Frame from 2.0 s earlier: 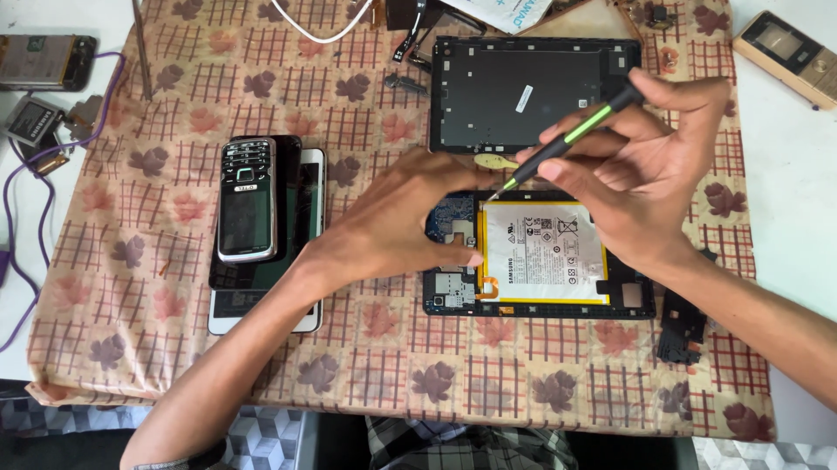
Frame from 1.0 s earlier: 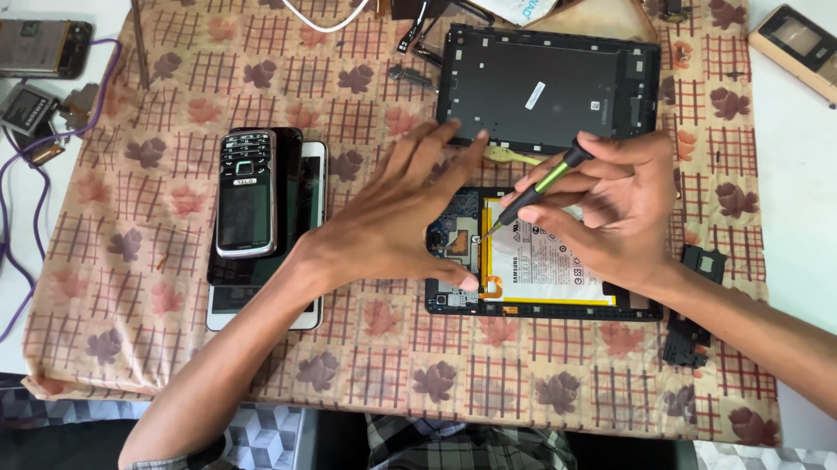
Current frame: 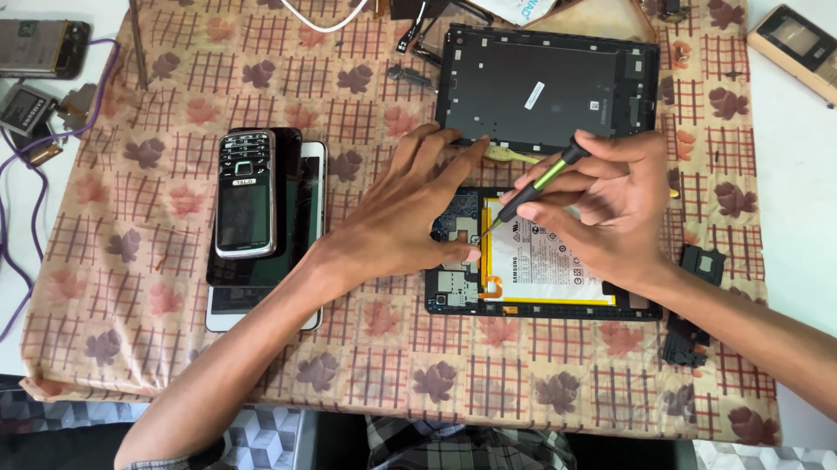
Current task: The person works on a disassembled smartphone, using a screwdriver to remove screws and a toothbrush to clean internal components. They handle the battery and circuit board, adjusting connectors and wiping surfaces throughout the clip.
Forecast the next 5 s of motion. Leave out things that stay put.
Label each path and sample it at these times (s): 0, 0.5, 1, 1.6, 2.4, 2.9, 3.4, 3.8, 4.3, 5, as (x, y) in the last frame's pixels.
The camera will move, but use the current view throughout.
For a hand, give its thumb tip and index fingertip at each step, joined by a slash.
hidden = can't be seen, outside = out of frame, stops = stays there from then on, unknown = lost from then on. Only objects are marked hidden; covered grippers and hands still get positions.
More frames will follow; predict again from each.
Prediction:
black and green screwdriver: (539, 184) (524, 190) (515, 195) (493, 218) (485, 214) (509, 180) (496, 282) (470, 300) (481, 285) (565, 105)
left hand: (473, 265)/(477, 138) (472, 264)/(476, 138) (472, 264)/(475, 142) (476, 280)/(471, 145) (473, 284)/(468, 155) (472, 284)/(464, 157) (447, 297)/(461, 156) (447, 299)/(465, 157) (445, 297)/(467, 159) (452, 299)/(489, 199)
right hand: (534, 203)/(582, 137) (522, 210)/(557, 145) (512, 212)/(543, 153) (483, 244)/(506, 194) (487, 239)/(495, 189) (528, 217)/(543, 129) (506, 289)/(486, 278) (522, 291)/(491, 276) (510, 281)/(496, 261) (559, 121)/(558, 106)

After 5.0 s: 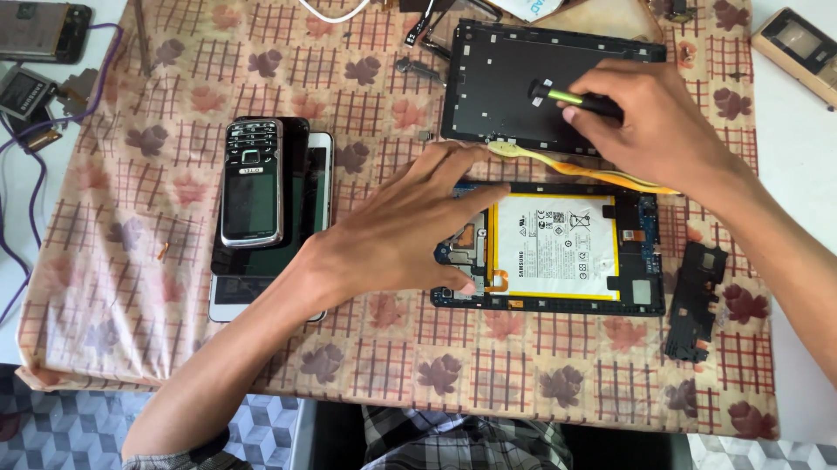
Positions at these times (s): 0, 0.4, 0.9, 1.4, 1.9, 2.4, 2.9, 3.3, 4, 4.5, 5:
black and green screwdriver: (578, 101) (576, 171) (561, 172) stops
silver metal shield plate: (466, 272) (466, 272) (466, 272) (466, 278) (459, 260) (453, 247) (448, 247) (442, 247) (438, 245) stops
left hand: (459, 294)/(498, 193) (452, 288)/(488, 220) (447, 298)/(494, 256) (440, 305)/(492, 265) (422, 270)/(467, 266) (406, 254)/(458, 233) (405, 260)/(450, 234) (409, 262)/(457, 234) (422, 268)/(464, 224) stops
right hand: (570, 117)/(569, 101) (584, 181)/(577, 164) (523, 268)/(520, 262) (526, 297)/(504, 292) (520, 312)/(496, 296) (504, 316)/(504, 304) (496, 324)/(497, 307) (493, 323)/(494, 296) (489, 294)/(482, 293) (485, 290)/(480, 285) (482, 292)/(476, 285)

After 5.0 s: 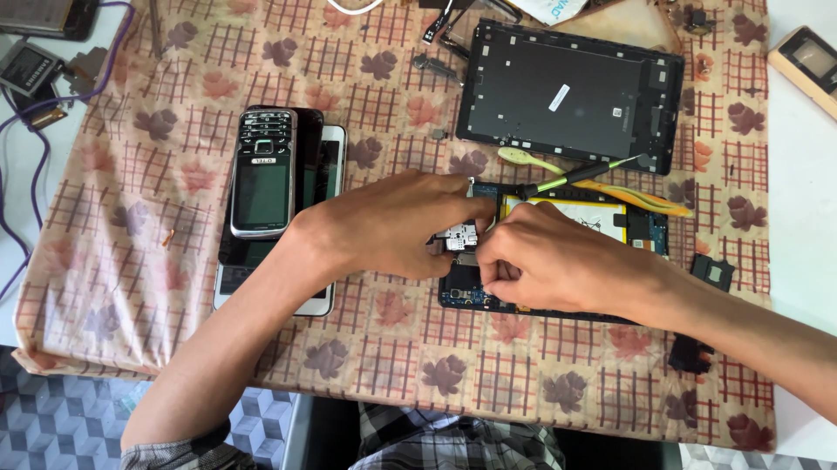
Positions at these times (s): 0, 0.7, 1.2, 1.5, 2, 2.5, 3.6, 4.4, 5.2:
right hand: (493, 290)/(487, 283) (493, 288)/(495, 282) (496, 288)/(500, 283) (495, 289)/(499, 286) (493, 283)/(494, 285) (520, 297)/(497, 299) (509, 283)/(506, 273) (502, 323)/(496, 294) (497, 325)/(502, 304)

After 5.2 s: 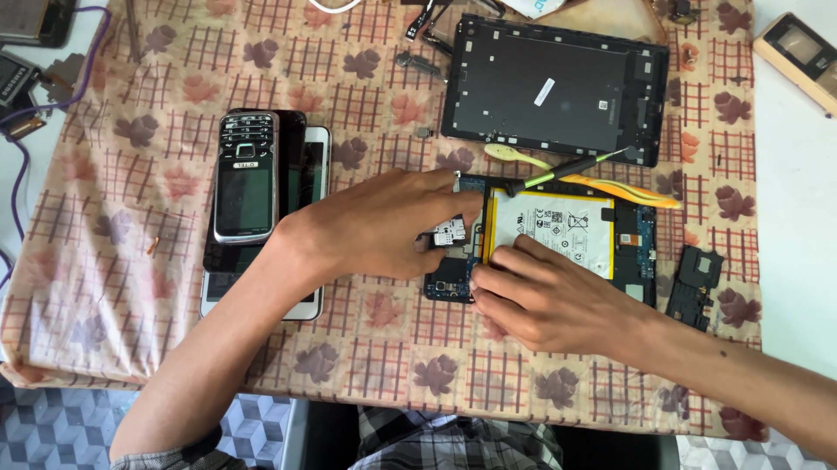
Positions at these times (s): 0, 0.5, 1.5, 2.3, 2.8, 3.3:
silver metal shield plate: (447, 232) (447, 229) (444, 230) (447, 232) (468, 264) (470, 275)
left hand: (419, 254)/(468, 211) (433, 259)/(468, 214) (433, 264)/(470, 218) (431, 264)/(469, 219) (434, 267)/(512, 243) (416, 249)/(502, 238)
right hand: (490, 323)/(494, 302) (489, 319)/(492, 297) (482, 325)/(478, 288) (486, 325)/(483, 294) (506, 296)/(485, 293) (513, 296)/(489, 292)

